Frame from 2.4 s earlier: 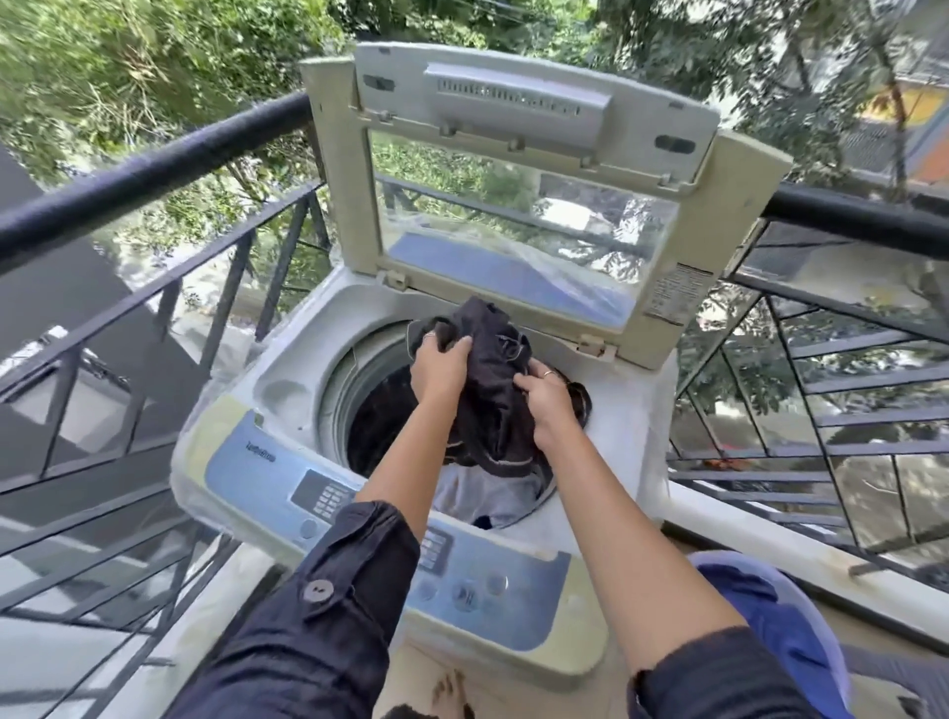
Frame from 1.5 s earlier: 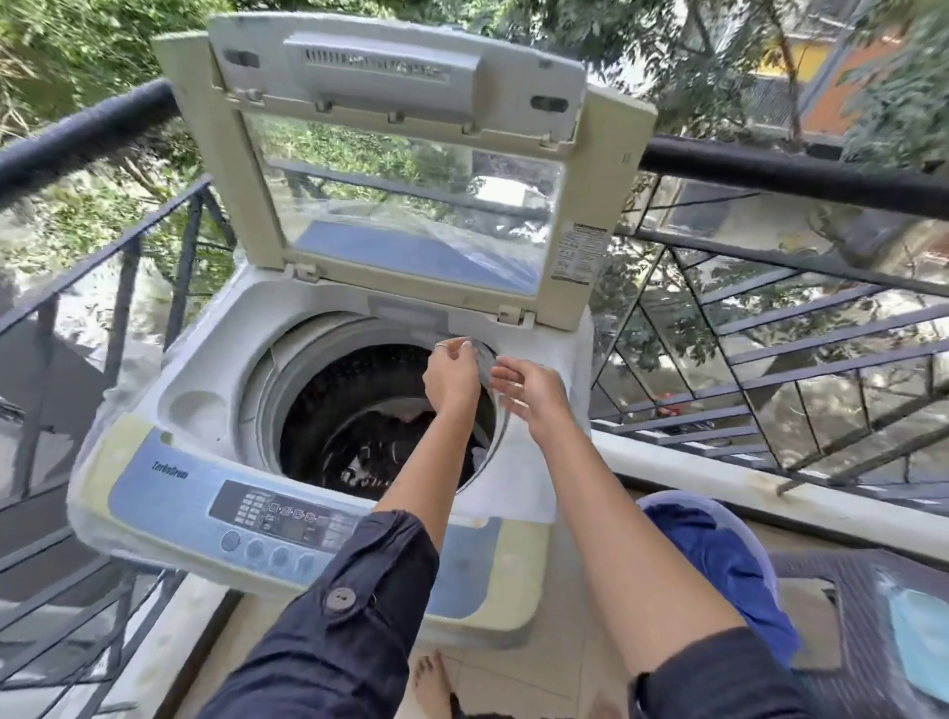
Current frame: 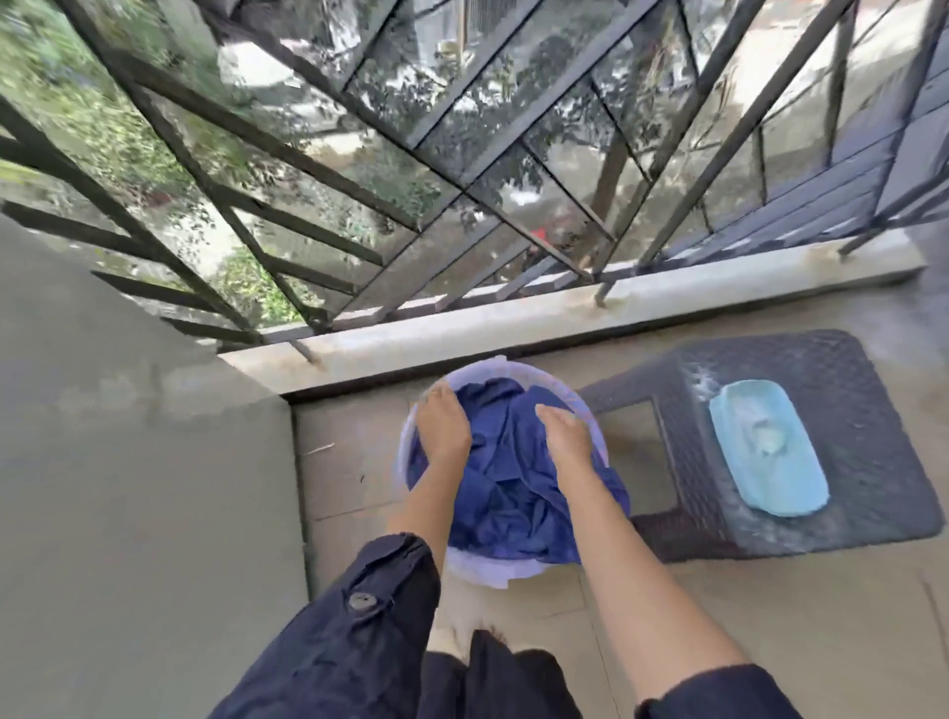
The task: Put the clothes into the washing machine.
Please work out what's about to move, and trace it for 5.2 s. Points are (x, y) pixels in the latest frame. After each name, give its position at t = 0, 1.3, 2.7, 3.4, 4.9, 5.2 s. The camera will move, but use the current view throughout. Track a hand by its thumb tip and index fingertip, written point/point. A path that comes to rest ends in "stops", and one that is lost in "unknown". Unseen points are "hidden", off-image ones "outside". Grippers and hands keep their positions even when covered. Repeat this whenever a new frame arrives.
large blue cloth: (509, 471) (522, 439) hidden hidden outside outside
left hand: (440, 392)/(441, 392) (495, 405)/(486, 410) unknown
right hand: (536, 408)/(542, 422) (546, 427)/(552, 447) unknown

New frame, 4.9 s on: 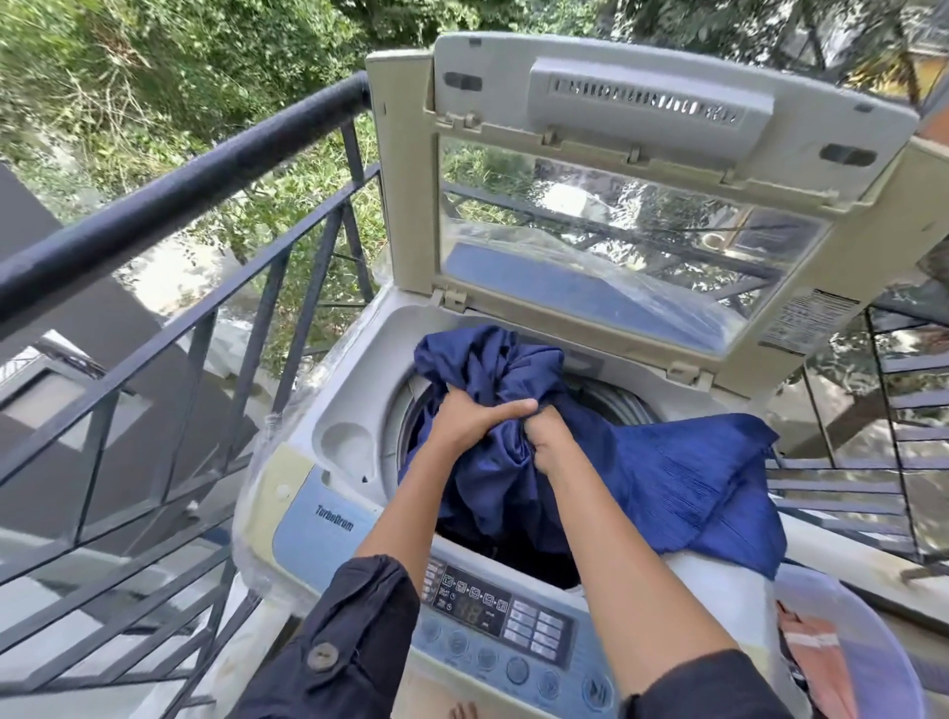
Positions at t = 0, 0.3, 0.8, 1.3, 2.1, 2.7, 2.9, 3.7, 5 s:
large blue cloth: (571, 452) (561, 451) (499, 431) (529, 501) stops
plain black garment: (799, 658) (799, 658) (799, 658) (799, 658) (799, 658) (799, 658) (799, 658) (769, 655) outside
left hand: (536, 398)/(495, 385) (476, 390)/(447, 387) (505, 442)/(493, 396) (525, 424)/(534, 404) (827, 473)/(820, 462) (911, 594)/(900, 592) (840, 590)/(829, 599) (764, 638)/(745, 629) outside
right hand: (517, 412)/(508, 401) (497, 409)/(500, 417) (529, 406)/(492, 421) (536, 421)/(528, 427) (893, 499)/(874, 490) outside (899, 635)/(886, 635) (778, 668)/(787, 662) outside

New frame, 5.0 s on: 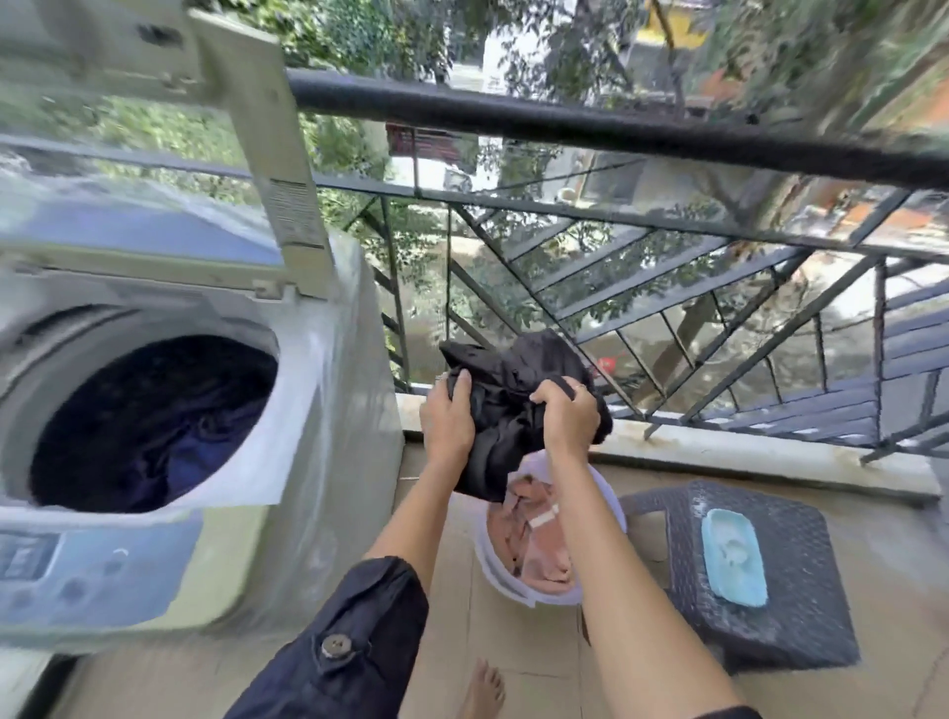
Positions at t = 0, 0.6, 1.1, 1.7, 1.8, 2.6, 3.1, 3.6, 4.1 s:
plain black garment: (512, 400) (176, 344) (67, 376) hidden hidden hidden hidden hidden hidden
left hand: (462, 372)/(466, 387) (146, 311)/(165, 338) (22, 345)/(29, 352) (102, 349)/(111, 341) (124, 341)/(141, 337) (466, 363)/(473, 369) (543, 411)/(547, 415) (527, 461)/(520, 470) (533, 503)/(499, 503)
right hand: (536, 394)/(538, 393) (203, 304)/(221, 303) (109, 362)/(131, 348) (175, 374)/(179, 365) (201, 364)/(201, 355) (527, 379)/(512, 374) (608, 437)/(598, 441) (594, 491)/(588, 499) (543, 523)/(567, 533)

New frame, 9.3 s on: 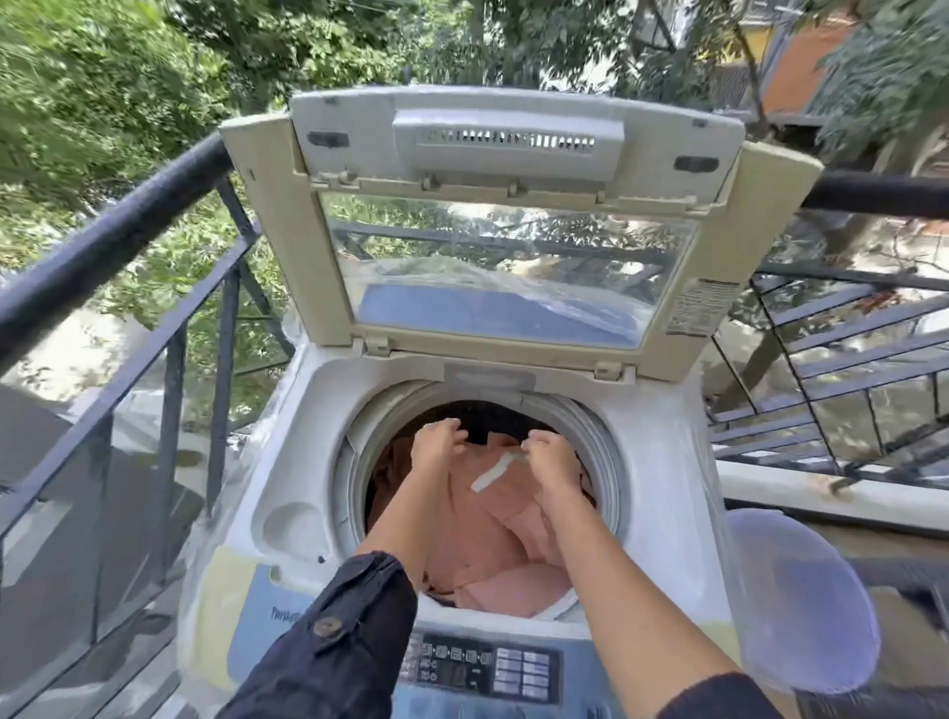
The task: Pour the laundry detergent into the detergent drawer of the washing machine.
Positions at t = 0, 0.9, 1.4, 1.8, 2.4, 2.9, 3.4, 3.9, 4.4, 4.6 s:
left hand: (456, 422)/(466, 424) (455, 368)/(465, 383) (455, 377)/(454, 390) (454, 386)/(457, 395) (451, 410)/(467, 410) (522, 391)/(523, 395) (738, 483)/(733, 500) outside outside outside
right hand: (527, 444)/(527, 432) (508, 361)/(510, 387) (503, 378)/(508, 396) (500, 390)/(504, 401) (514, 396)/(518, 406) (588, 420)/(593, 413) (782, 531)/(774, 510) outside outside outside

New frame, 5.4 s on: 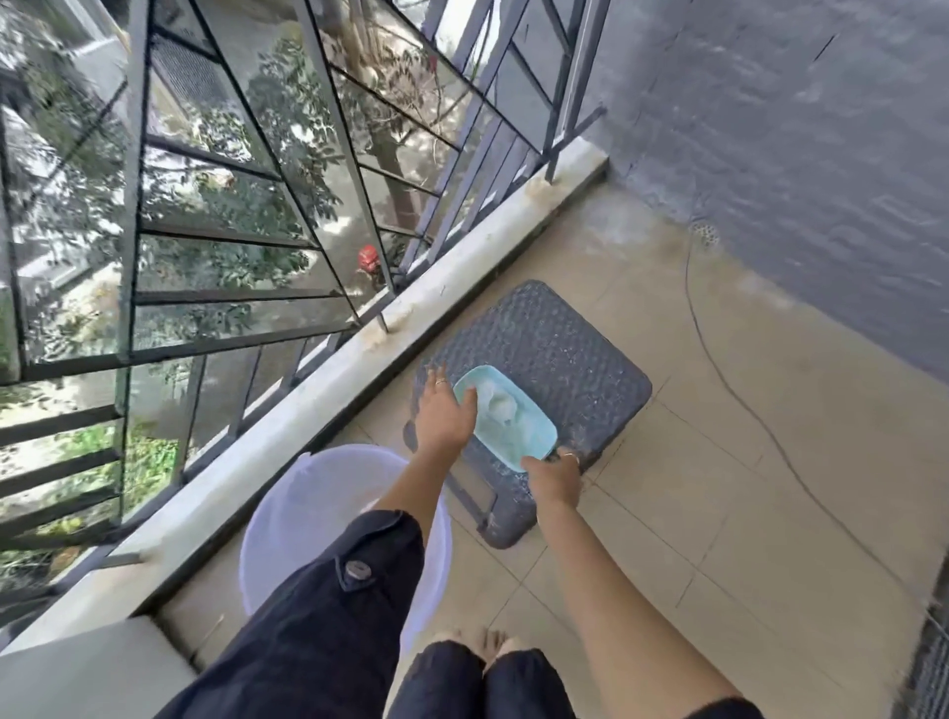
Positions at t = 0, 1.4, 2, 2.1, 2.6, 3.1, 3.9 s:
light blue detergent tub: (506, 418) (455, 426) outside hidden hidden hidden hidden
left hand: (467, 385)/(436, 367) (214, 378)/(275, 409) unknown
right hand: (523, 459)/(557, 450) (625, 463)/(600, 374) outside unknown

